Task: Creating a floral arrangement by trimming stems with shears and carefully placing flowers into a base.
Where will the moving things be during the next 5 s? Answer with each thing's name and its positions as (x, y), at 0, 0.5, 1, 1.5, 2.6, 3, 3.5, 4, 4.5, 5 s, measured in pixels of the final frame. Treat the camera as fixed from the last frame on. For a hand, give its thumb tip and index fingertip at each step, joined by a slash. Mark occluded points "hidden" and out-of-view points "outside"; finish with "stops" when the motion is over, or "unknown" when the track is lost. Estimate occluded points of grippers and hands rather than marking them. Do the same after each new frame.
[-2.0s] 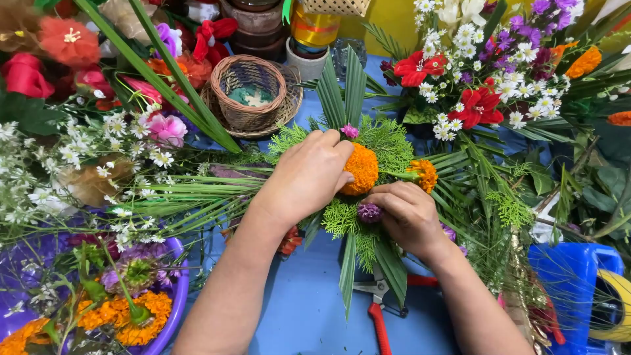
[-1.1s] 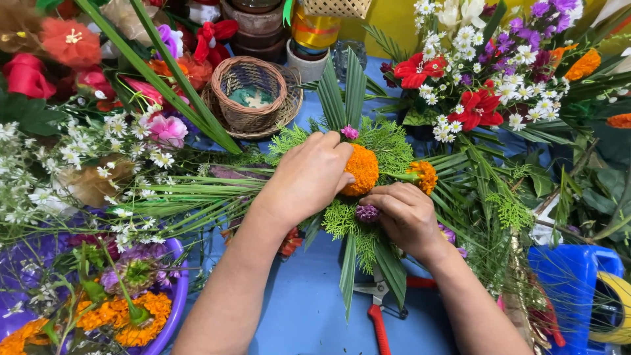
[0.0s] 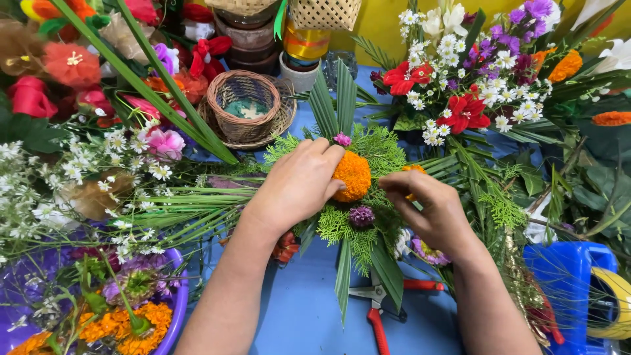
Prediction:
small pink globe amaranth flower: (342, 140) (342, 140) (339, 140) (351, 118) (342, 135) (343, 137) stops
left hand: (336, 187)/(334, 162) (337, 186)/(335, 163) (339, 186)/(336, 164) (340, 188)/(333, 169) (342, 187)/(335, 164) (342, 187)/(335, 163) (337, 184)/(335, 155) (326, 141)/(330, 112) (348, 199)/(360, 159) (356, 183)/(355, 151)
right hand: (389, 194)/(378, 181) (356, 148)/(346, 130) (346, 150)/(342, 133) (356, 127)/(355, 117) (348, 147)/(348, 135) (351, 151)/(350, 139) (355, 145)/(352, 132) (392, 150)/(389, 135) (371, 220)/(370, 200) (358, 221)/(358, 209)

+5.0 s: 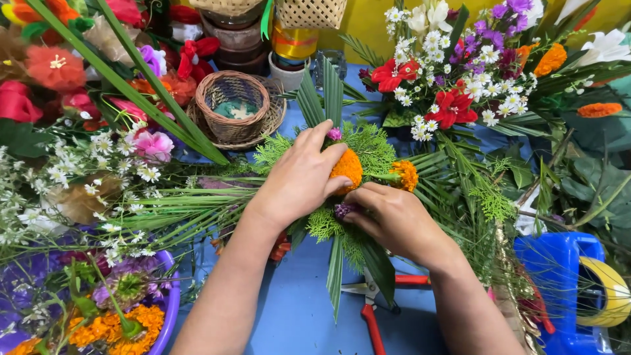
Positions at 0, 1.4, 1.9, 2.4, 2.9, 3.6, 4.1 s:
left hand: (345, 180)/(343, 148) (342, 181)/(342, 149) (343, 187)/(338, 155) (339, 179)/(339, 137) (379, 201)/(379, 174) (234, 296)/(230, 276) (118, 343)/(81, 306)
right hand: (348, 217)/(348, 206) (353, 228)/(349, 202) (359, 227)/(355, 196) (400, 214)/(396, 180) (409, 225)/(405, 184) (429, 223)/(425, 180) (420, 226)/(415, 183)

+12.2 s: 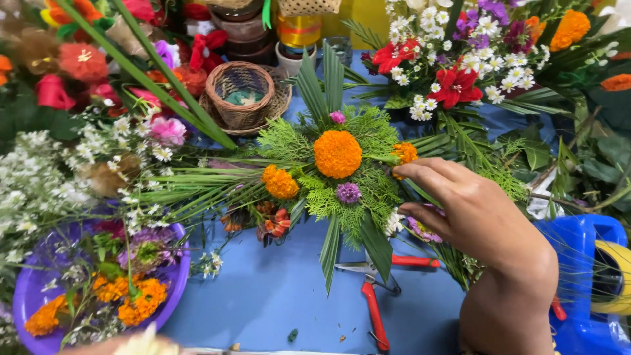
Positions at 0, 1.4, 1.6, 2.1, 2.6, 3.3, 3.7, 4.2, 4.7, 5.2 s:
long white tuberose stalk: (146, 345) (344, 185) (340, 184) (325, 168) (295, 157) (334, 169) (336, 166) (333, 166) (323, 161) (342, 167)
left hand: (43, 312)/(102, 294) (350, 181)/(359, 140) (340, 187)/(347, 140) (313, 157)/(324, 151) (292, 139)/(307, 115) (330, 167)/(335, 119) (329, 167)/(335, 118) (328, 150)/(337, 113) (321, 149)/(339, 113) (341, 157)/(357, 122)
right hand: (400, 211)/(398, 173) (321, 229)/(315, 216) (319, 223)/(317, 210) (341, 193)/(338, 168) (410, 157)/(406, 143) (335, 203)/(359, 177) (336, 189)/(341, 163) (333, 197)/(345, 183) (361, 175)/(360, 169) (383, 164)/(383, 153)

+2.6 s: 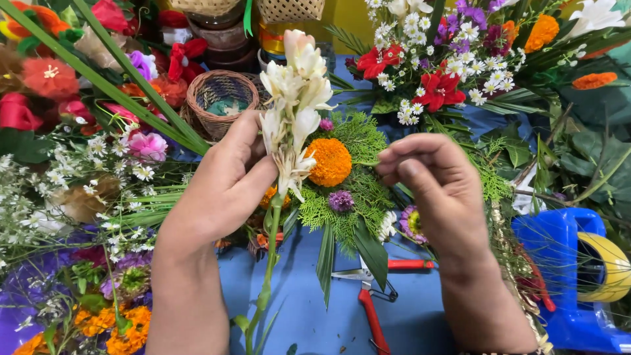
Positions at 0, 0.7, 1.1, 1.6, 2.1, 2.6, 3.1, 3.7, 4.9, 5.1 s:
long white tuberose stalk: (284, 173) (324, 182) (326, 177) (324, 178) (313, 173) (333, 179) (334, 179) (325, 174) (318, 179) (320, 180)
left hand: (281, 154)/(294, 128) (321, 180)/(323, 130) (320, 181)/(323, 130) (317, 162)/(325, 125) (310, 162)/(326, 124) (331, 168)/(345, 132) (338, 169)/(344, 132) (318, 163)/(311, 132) (322, 160)/(319, 139) (324, 162)/(321, 145)
right hand: (401, 167)/(395, 152) (327, 215)/(351, 188) (328, 201)/(331, 173) (326, 210)/(336, 195) (352, 186)/(351, 180) (374, 175)/(373, 163) (349, 193)/(356, 172) (328, 193)/(333, 189) (314, 234)/(305, 221) (312, 236)/(303, 225)

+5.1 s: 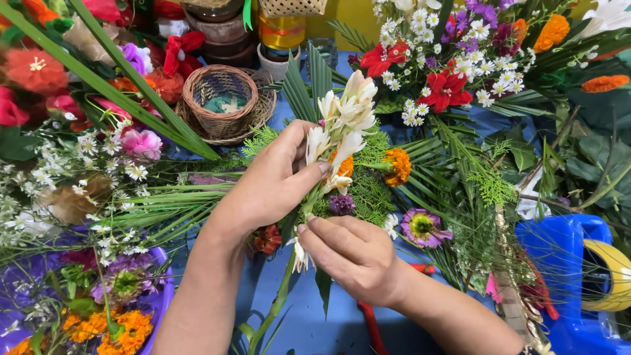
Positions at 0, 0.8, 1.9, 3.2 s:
long white tuberose stalk: (320, 185) (292, 179) (277, 176) (293, 186)
small white flower sprig: (390, 225) (390, 225) (390, 225) (439, 216)
left hand: (324, 166)/(322, 148) (299, 150)/(297, 117) (281, 148)/(271, 115) (294, 160)/(297, 128)
right hand: (311, 245)/(302, 233) (411, 188)/(409, 173) (426, 244)/(429, 235) (450, 231)/(443, 222)

